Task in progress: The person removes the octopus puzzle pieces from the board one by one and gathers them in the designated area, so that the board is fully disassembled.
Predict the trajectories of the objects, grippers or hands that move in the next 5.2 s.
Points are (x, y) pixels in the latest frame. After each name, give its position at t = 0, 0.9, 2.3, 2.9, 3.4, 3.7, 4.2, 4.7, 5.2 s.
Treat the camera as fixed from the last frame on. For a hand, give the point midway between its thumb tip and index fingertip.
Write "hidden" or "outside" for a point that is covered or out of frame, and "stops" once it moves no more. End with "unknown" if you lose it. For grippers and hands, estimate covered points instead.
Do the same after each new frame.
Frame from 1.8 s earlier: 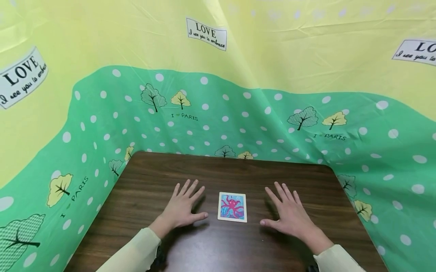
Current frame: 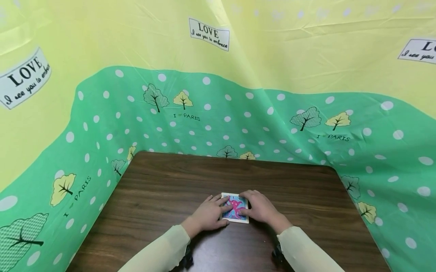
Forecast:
right hand: (245, 205) (241, 205) (242, 208) (241, 207) (245, 201) (246, 201) (246, 200) (248, 197) (256, 196)

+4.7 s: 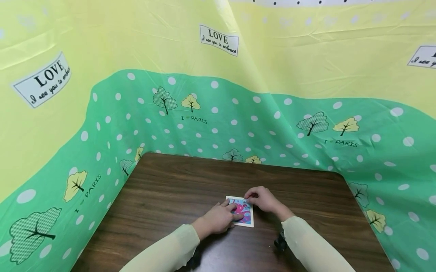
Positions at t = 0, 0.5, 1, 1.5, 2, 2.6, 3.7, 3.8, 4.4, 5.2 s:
blue and pink corner puzzle piece: (247, 202) (255, 203) (273, 206) (290, 209) (291, 209) (291, 210) hidden hidden (291, 210) (291, 210)
right hand: (253, 201) (261, 200) (281, 203) (298, 206) (299, 206) (298, 207) (268, 202) (264, 202) (249, 204) (246, 205)

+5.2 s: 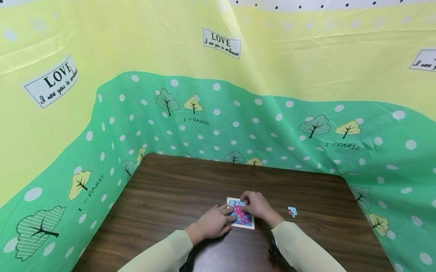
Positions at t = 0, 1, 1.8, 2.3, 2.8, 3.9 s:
blue and pink edge puzzle piece: (240, 204) (241, 203) (249, 201) (264, 203) (274, 207) (276, 209)
right hand: (248, 206) (250, 204) (261, 200) (275, 203) (285, 207) (288, 208)

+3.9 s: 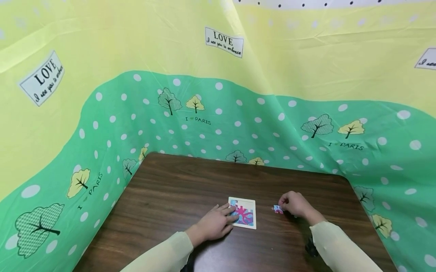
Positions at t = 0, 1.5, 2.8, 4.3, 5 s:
right hand: (289, 208) (260, 204) (242, 205) (243, 202) (249, 200)

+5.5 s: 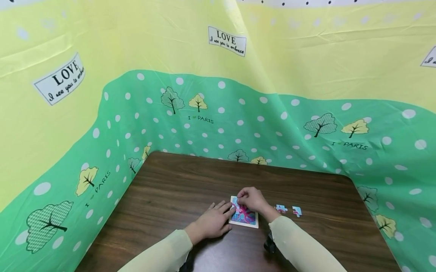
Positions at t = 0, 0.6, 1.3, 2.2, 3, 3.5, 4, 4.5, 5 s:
light blue corner puzzle piece: (236, 202) (236, 202) (236, 201) (259, 199) (269, 205) (267, 206) (267, 205) hidden hidden
left hand: (241, 219) (241, 220) (242, 220) (242, 220) (242, 220) (242, 220) (244, 222) (244, 221) (248, 224)
right hand: (244, 201) (245, 201) (244, 200) (268, 198) (278, 204) (277, 205) (276, 203) (260, 208) (255, 211)

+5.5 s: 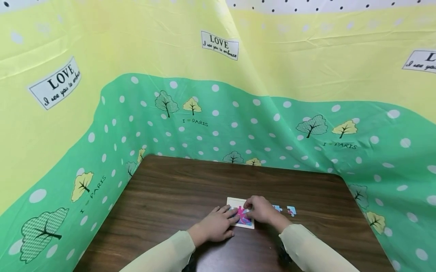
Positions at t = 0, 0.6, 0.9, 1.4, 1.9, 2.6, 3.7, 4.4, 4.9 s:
pink and blue tentacle puzzle piece: (247, 212) (247, 213) (246, 212) (247, 212) (252, 211) (283, 221) (292, 224) (292, 224) hidden
right hand: (251, 213) (252, 214) (252, 214) (254, 212) (260, 209) (291, 220) (300, 224) (299, 223) (276, 212)

